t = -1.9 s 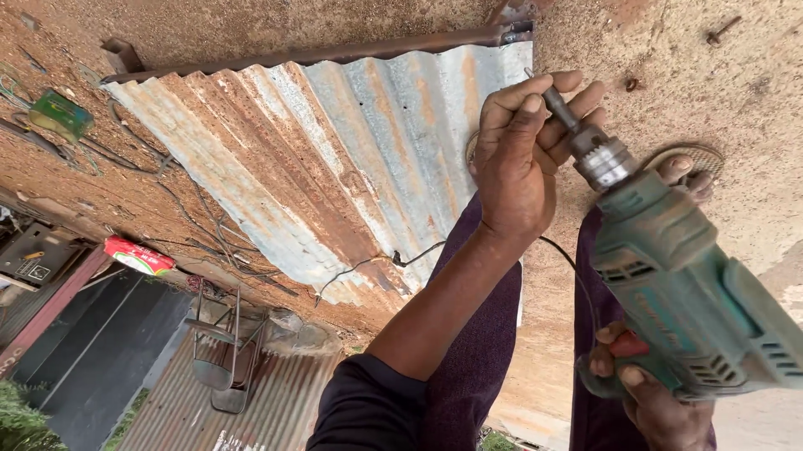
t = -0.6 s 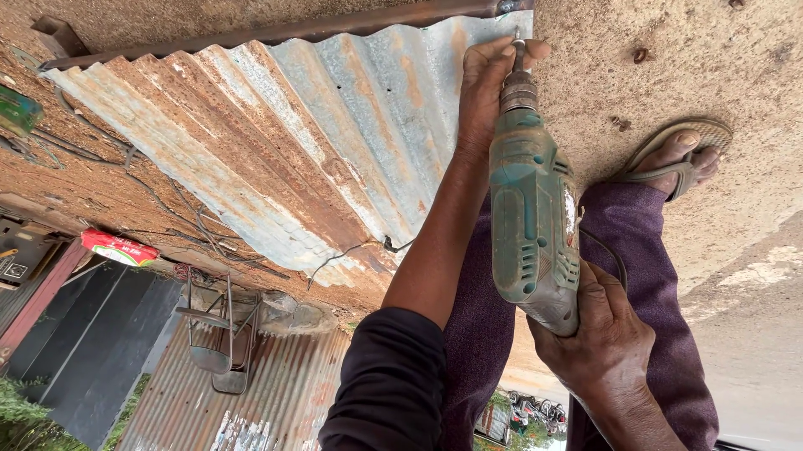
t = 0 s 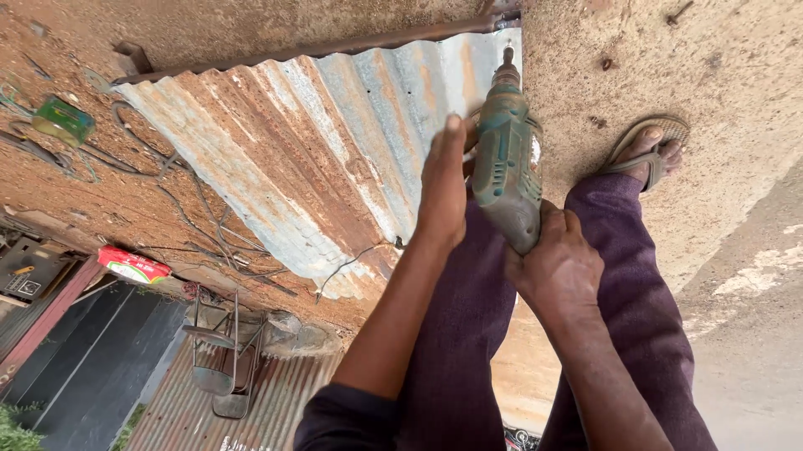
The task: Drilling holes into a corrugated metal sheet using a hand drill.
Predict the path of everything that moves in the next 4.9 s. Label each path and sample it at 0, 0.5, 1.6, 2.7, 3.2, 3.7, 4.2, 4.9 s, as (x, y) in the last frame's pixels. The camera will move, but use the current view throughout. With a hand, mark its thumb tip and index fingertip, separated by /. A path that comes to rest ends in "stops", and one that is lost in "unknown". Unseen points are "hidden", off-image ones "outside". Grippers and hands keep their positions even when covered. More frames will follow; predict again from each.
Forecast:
green corded electric drill: (507, 157) (512, 106) (517, 100) (515, 123) (518, 110) stops
left hand: (459, 119)/(470, 113) (526, 124)/(485, 107) (529, 118)/(493, 99) (513, 123)/(484, 109) (526, 122)/(494, 103) stops
right hand: (515, 243)/(551, 200) (495, 211)/(538, 191) (490, 202)/(530, 193) (485, 207)/(530, 191) (493, 209)/(533, 191) (494, 202)/(533, 180) (495, 203)/(533, 189) (494, 203)/(532, 192)

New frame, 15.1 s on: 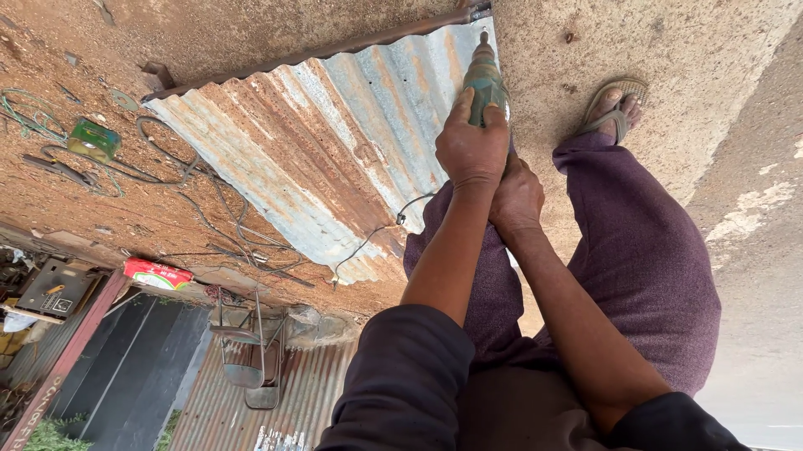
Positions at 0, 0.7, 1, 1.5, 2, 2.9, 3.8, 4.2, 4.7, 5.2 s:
left hand: (492, 107)/(469, 92) (481, 103)/(463, 91) (484, 107)/(465, 92) (483, 103)/(464, 88) (485, 102)/(467, 87) (478, 99)/(463, 85) (476, 96)/(462, 81) (475, 98)/(462, 83) (475, 95)/(462, 81) (480, 92)/(465, 78)
right hand: (474, 178)/(503, 162) (472, 176)/(503, 166) (471, 179)/(503, 167) (469, 178)/(502, 166) (470, 177)/(502, 165) (470, 173)/(501, 164) (468, 172)/(501, 158) (468, 175)/(503, 160) (469, 175)/(505, 156) (467, 168)/(505, 146)

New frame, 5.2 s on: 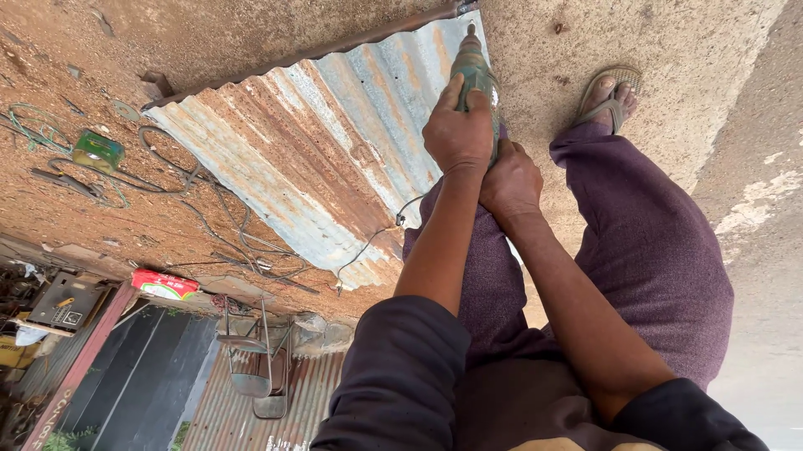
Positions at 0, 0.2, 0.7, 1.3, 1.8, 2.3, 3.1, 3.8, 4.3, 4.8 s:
green corded electric drill: (473, 81) (474, 82) (463, 88) (457, 85) (457, 78) (456, 81) (458, 76) (385, 16) (611, 19) outside
left hand: (474, 92)/(460, 79) (472, 96)/(460, 82) (453, 87)/(444, 78) (439, 79)/(435, 90) (435, 79)/(432, 87) (437, 82)/(431, 90) (438, 78)/(439, 88) outside outside outside
right hand: (464, 168)/(501, 145) (466, 170)/(502, 153) (467, 166)/(496, 150) (468, 165)/(500, 143) (464, 160)/(496, 139) (465, 162)/(498, 136) (470, 162)/(503, 134) (431, 59)/(444, 22) (619, 69)/(622, 47) (712, 27)/(665, 36)

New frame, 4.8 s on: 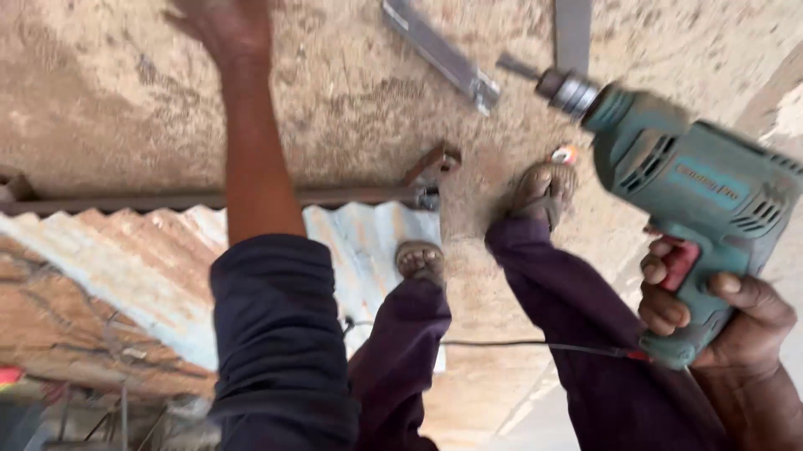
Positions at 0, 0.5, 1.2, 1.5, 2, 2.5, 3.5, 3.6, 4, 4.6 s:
green corded electric drill: (690, 188) (651, 429) (663, 362) (706, 377) (740, 399) (661, 389) (531, 376) (501, 367) (474, 349) (480, 364)
left hand: (307, 11)/outside (402, 305)/(396, 279) (476, 278)/(468, 270) (549, 199)/(534, 189) (590, 218)/(587, 202) (555, 256)/(562, 238) (478, 241)/(480, 228) (449, 236)/(450, 225) (428, 221)/(431, 206) (441, 227)/(446, 215)
right hand: (724, 296)/(663, 270) outside/(617, 447) (678, 419)/(634, 378) (729, 448)/(684, 409) outside/(706, 433) outside/(655, 432) (546, 448)/(574, 420) (518, 440)/(546, 406) (483, 428)/(514, 385) (491, 444)/(525, 401)

